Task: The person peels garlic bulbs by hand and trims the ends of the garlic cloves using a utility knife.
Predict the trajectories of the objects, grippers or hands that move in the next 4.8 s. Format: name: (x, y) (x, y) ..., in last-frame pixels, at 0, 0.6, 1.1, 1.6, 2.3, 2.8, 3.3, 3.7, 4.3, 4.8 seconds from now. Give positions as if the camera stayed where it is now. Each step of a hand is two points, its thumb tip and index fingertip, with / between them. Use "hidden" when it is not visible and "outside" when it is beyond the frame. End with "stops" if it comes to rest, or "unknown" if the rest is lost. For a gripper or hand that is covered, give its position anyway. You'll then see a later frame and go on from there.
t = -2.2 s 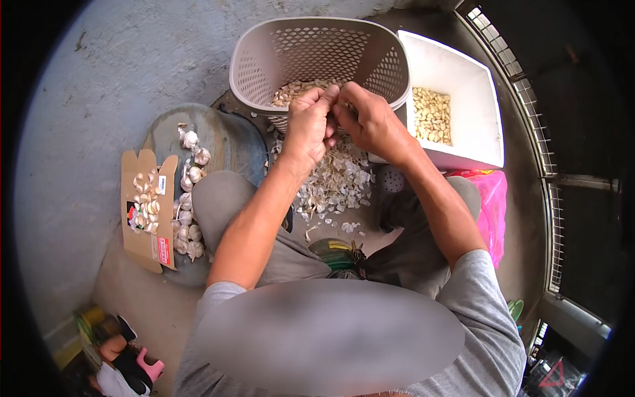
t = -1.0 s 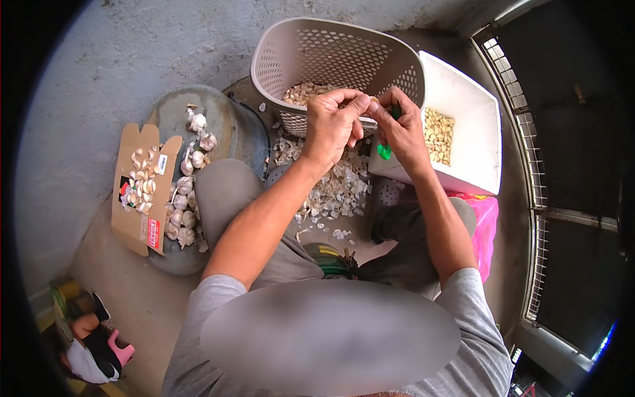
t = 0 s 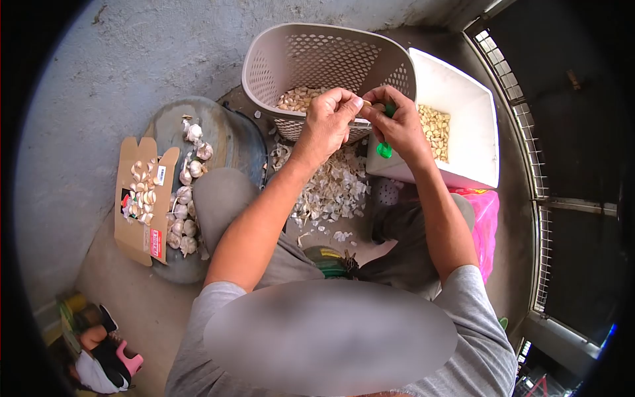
green utility knife: (387, 132) (377, 133) (395, 123) (393, 133) (387, 138) (390, 137) (393, 133) (385, 139) (361, 132) (389, 142)
garlic clove: (365, 103) (362, 99) (385, 86) (369, 105) (366, 110) (366, 107) (364, 105) (365, 106) (350, 92) (369, 100)
garlic clove: hidden hidden (338, 94) hidden hidden hidden (342, 129) (344, 130) hidden hidden
left hand: (360, 100)/(361, 106) (354, 101)/(359, 104) (340, 80)/(342, 81) (366, 90)/(362, 86) (334, 78)/(323, 66) (359, 100)/(361, 108) (356, 94)/(359, 104) (357, 95)/(358, 106) (339, 83)/(342, 94) (368, 91)/(362, 107)
right hand: (363, 107)/(365, 103) (360, 100)/(363, 99) (385, 86)/(384, 84) (367, 109)/(371, 102) (359, 117)/(365, 108) (358, 117)/(367, 100) (369, 104)/(371, 100) (373, 98)/(379, 102) (341, 134)/(352, 130) (369, 104)/(369, 107)

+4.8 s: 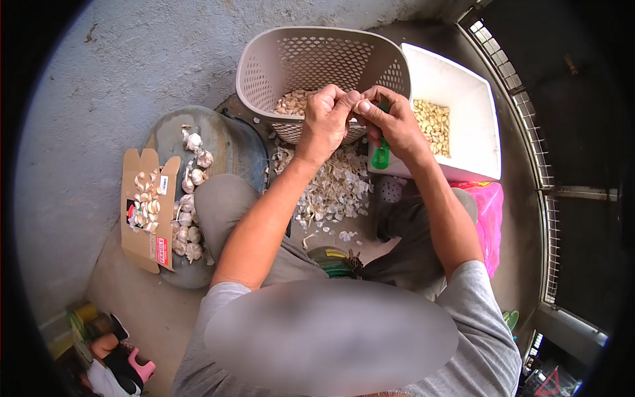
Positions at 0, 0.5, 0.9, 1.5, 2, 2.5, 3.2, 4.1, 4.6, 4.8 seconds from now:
green utility knife: (382, 139) (367, 138) (369, 137) (395, 126) (376, 110) (377, 109) (374, 113) (379, 129) (376, 115) (374, 139)
left hand: (357, 90)/(353, 106) (353, 92)/(340, 101) (358, 107)/(354, 103) (365, 99)/(362, 100) (347, 100)/(353, 102) (352, 103)/(353, 108) (349, 104)/(345, 107) (349, 98)/(347, 105) (346, 101)/(350, 114) (344, 103)/(345, 113)
right hand: (359, 102)/(360, 106) (357, 93)/(358, 97) (363, 93)/(363, 95) (366, 103)/(371, 94) (355, 111)/(364, 108) (358, 110)/(368, 100) (358, 112)/(366, 105) (354, 106)/(360, 99) (354, 110)/(361, 106) (355, 101)/(354, 101)

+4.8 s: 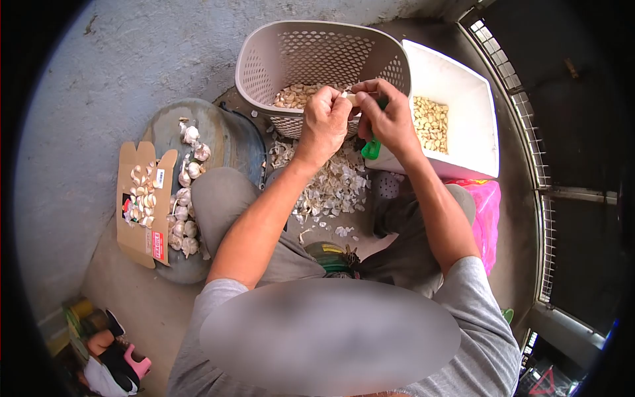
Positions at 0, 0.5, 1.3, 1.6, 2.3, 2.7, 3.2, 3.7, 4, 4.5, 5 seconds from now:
green utility knife: (375, 134) (376, 134) (357, 145) (359, 139) (368, 141) (367, 141) (370, 142) (369, 142) (368, 144) (377, 142) (392, 131)
garlic clove: (350, 99) (350, 98) (342, 101) (348, 99) (352, 99) (353, 95) (359, 98) (356, 98) (352, 102) (355, 101) (385, 87)
left hand: (346, 97)/(346, 107) (342, 89)/(344, 101) (332, 89)/(335, 100) (337, 91)/(340, 100) (329, 87)/(333, 94) (363, 99)/(356, 94) (356, 101)/(355, 98) (355, 104)/(353, 101) (354, 105)/(347, 105) (338, 93)/(336, 95) (352, 116)/(350, 121)
right hand: (357, 96)/(355, 96) (361, 93)/(358, 97) (349, 98)/(348, 99) (355, 96)/(353, 92) (359, 91)/(348, 94) (362, 90)/(359, 88) (368, 91)/(373, 99) (363, 92)/(373, 95) (357, 97)/(364, 100) (365, 99)/(358, 94) (383, 81)/(380, 83)

